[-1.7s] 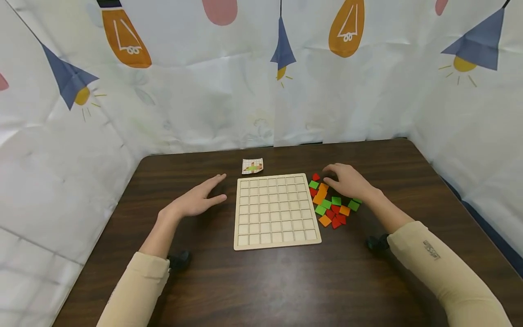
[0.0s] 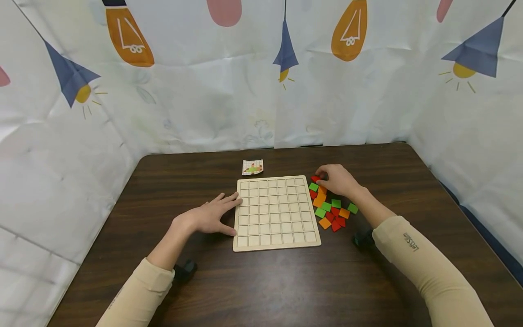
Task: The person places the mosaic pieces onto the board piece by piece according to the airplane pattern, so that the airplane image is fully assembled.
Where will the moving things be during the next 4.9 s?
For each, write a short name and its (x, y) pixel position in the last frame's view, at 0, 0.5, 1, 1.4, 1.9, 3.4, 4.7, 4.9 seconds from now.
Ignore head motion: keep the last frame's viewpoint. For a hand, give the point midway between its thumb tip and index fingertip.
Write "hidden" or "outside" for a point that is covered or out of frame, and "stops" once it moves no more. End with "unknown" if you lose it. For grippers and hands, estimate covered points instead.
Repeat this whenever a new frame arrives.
red quarter-circle mosaic piece: (315, 179) (315, 179) (315, 179) (317, 176) (315, 180) (303, 194) stops
right hand: (310, 180) (308, 180) (308, 180) (309, 178) (306, 183) (294, 200) (296, 199) (301, 198)

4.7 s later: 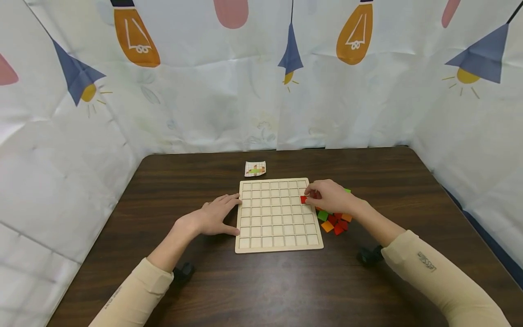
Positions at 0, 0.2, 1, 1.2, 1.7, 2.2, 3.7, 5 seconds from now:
orange square mosaic piece: hidden hidden (325, 193) (324, 193) (327, 191) (327, 189) (316, 193) (308, 205)
right hand: (299, 201) (304, 200) (322, 196) (321, 194) (322, 192) (323, 191) (311, 195) (302, 207)

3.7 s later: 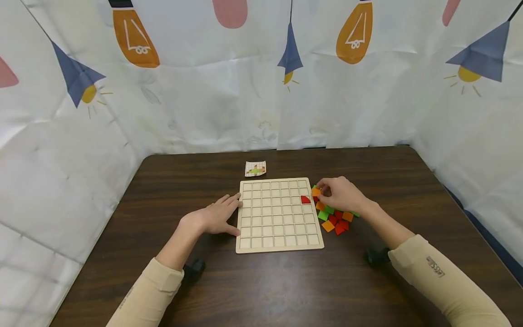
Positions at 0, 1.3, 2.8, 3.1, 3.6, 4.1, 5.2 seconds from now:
orange square mosaic piece: (316, 193) (308, 205) stops
right hand: (311, 195) (302, 207) (321, 202) (329, 208) (337, 218) (340, 227) (341, 225)

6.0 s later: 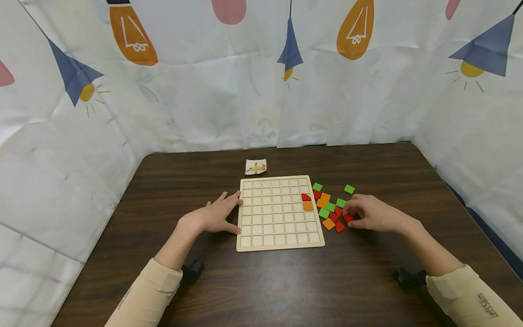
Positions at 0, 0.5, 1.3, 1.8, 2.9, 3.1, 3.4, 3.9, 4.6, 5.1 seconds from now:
red quarter-circle mosaic piece: (348, 218) (341, 215) (322, 214) (313, 213) (309, 215) stops
right hand: (340, 223) (333, 219) (313, 219) (304, 219) (302, 218) (307, 213) (314, 205) (320, 199) (323, 197) (322, 195)

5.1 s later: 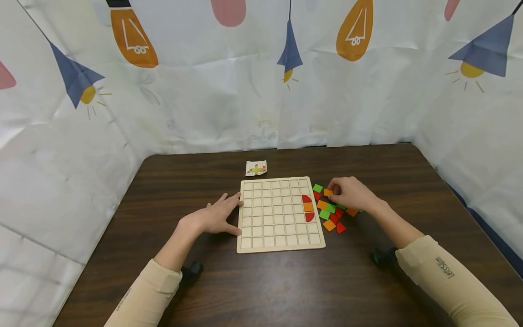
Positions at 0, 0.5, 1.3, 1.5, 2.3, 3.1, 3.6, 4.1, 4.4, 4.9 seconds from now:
orange square mosaic piece: (328, 193) (319, 191) (305, 200) (302, 202) (297, 207) stops
right hand: (323, 196) (313, 194) (300, 203) (296, 205) (291, 210) (301, 202) (314, 203) (320, 201) stops

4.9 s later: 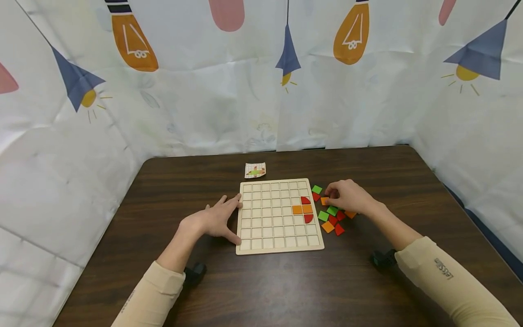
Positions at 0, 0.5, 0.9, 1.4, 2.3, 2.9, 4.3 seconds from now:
orange square mosaic piece: (325, 202) (325, 200) (325, 202) (327, 198) (317, 198) (305, 207) (300, 215)
right hand: (319, 202) (319, 204) (321, 202) (320, 201) (312, 202) (300, 210) (293, 218)

